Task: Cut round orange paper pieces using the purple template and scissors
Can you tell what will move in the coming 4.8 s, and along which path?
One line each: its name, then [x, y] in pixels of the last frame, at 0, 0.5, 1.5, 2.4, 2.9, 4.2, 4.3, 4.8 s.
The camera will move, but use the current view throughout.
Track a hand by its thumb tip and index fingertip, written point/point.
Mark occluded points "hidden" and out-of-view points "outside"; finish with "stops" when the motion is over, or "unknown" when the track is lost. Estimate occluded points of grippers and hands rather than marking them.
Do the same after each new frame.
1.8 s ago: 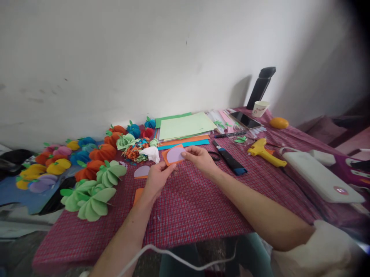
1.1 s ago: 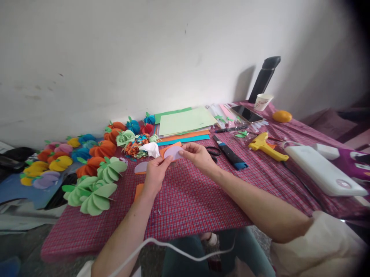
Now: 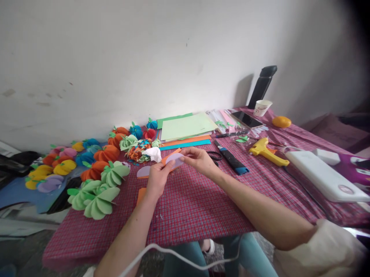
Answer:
left hand: [175, 162]/[175, 158] [176, 162]/[177, 159] [177, 163]/[178, 163] [175, 161]/[176, 162] [166, 158]/[172, 157] [173, 161]/[175, 158] [174, 161]/[176, 159] [176, 162]/[178, 161]

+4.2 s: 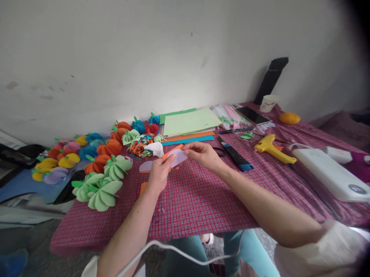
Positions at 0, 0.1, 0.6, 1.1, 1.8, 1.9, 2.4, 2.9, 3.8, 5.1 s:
right hand: [186, 150]/[185, 150] [185, 151]/[184, 150] [185, 153]/[186, 146] [186, 152]/[186, 144] [184, 156]/[188, 161] [184, 156]/[188, 160] [185, 155]/[187, 159] [184, 155]/[187, 156] [187, 153]/[182, 151] [188, 150]/[190, 143]

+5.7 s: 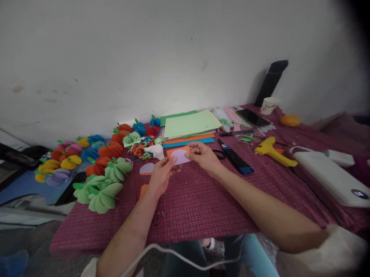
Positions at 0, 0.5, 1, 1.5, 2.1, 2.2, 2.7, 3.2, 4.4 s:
purple half-round paper template: [180, 157] [177, 163] [178, 163] [179, 161] [176, 162] [175, 161] [176, 162] [176, 161] [159, 156]
stack of folded orange paper: [177, 152] [175, 159] [174, 159] [176, 157] [173, 158] [172, 157] [173, 158] [174, 156] [155, 152]
black-handled scissors: [219, 155] [219, 155] [219, 155] [219, 155] [219, 155] [219, 155] [219, 155] [219, 155] [204, 154]
left hand: [176, 158]/[178, 157] [179, 161]/[180, 158] [180, 161]/[180, 159] [174, 157]/[177, 156] [179, 161]/[178, 159] [178, 160]/[176, 159] [179, 162]/[178, 159] [171, 156]/[173, 155] [162, 153]/[158, 152]
right hand: [186, 154]/[189, 147] [182, 160]/[184, 152] [183, 160]/[184, 154] [184, 158]/[186, 151] [185, 154]/[186, 149] [187, 151]/[187, 148] [182, 160]/[184, 163] [183, 158]/[186, 162] [208, 160]/[211, 154]

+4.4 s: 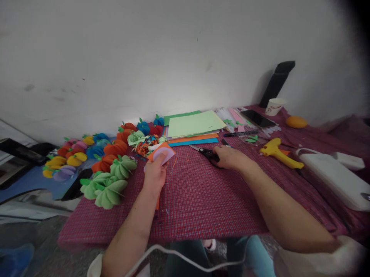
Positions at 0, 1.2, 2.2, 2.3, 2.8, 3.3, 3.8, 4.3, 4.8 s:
purple half-round paper template: [164, 155] [165, 176] [221, 247] [220, 245] [219, 247] [217, 245] [214, 238] [213, 237] [210, 235]
stack of folded orange paper: [160, 151] [161, 171] [213, 236] [212, 234] [210, 235] [208, 234] [206, 228] [205, 227] [202, 225]
black-handled scissors: [209, 154] [226, 237] hidden hidden outside outside outside outside outside
left hand: [167, 152]/[162, 151] [168, 175]/[164, 171] [229, 247]/[220, 239] [228, 245]/[218, 237] [227, 246]/[220, 240] [224, 243]/[219, 236] [220, 236]/[215, 232] [220, 236]/[214, 232] [217, 234]/[209, 225]
right hand: [212, 160]/[214, 154] [227, 234]/[204, 198] outside outside outside outside outside outside outside

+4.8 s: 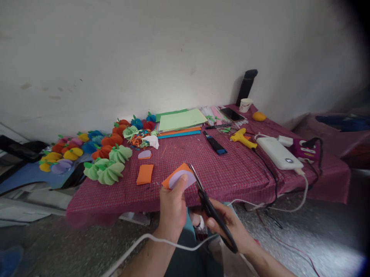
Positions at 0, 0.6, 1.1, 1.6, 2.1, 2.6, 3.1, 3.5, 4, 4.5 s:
black-handled scissors: [208, 206] [210, 203] [211, 201] [210, 203] [210, 201] [209, 201] [211, 201] [213, 200] stops
right hand: [208, 222]/[199, 210] [211, 220]/[208, 217] [215, 218]/[208, 212] [212, 217]/[205, 211] [211, 217]/[202, 207] [209, 216]/[203, 211] [214, 216]/[214, 220] [217, 216]/[218, 218] [219, 215]/[219, 217] [220, 214]/[219, 216]

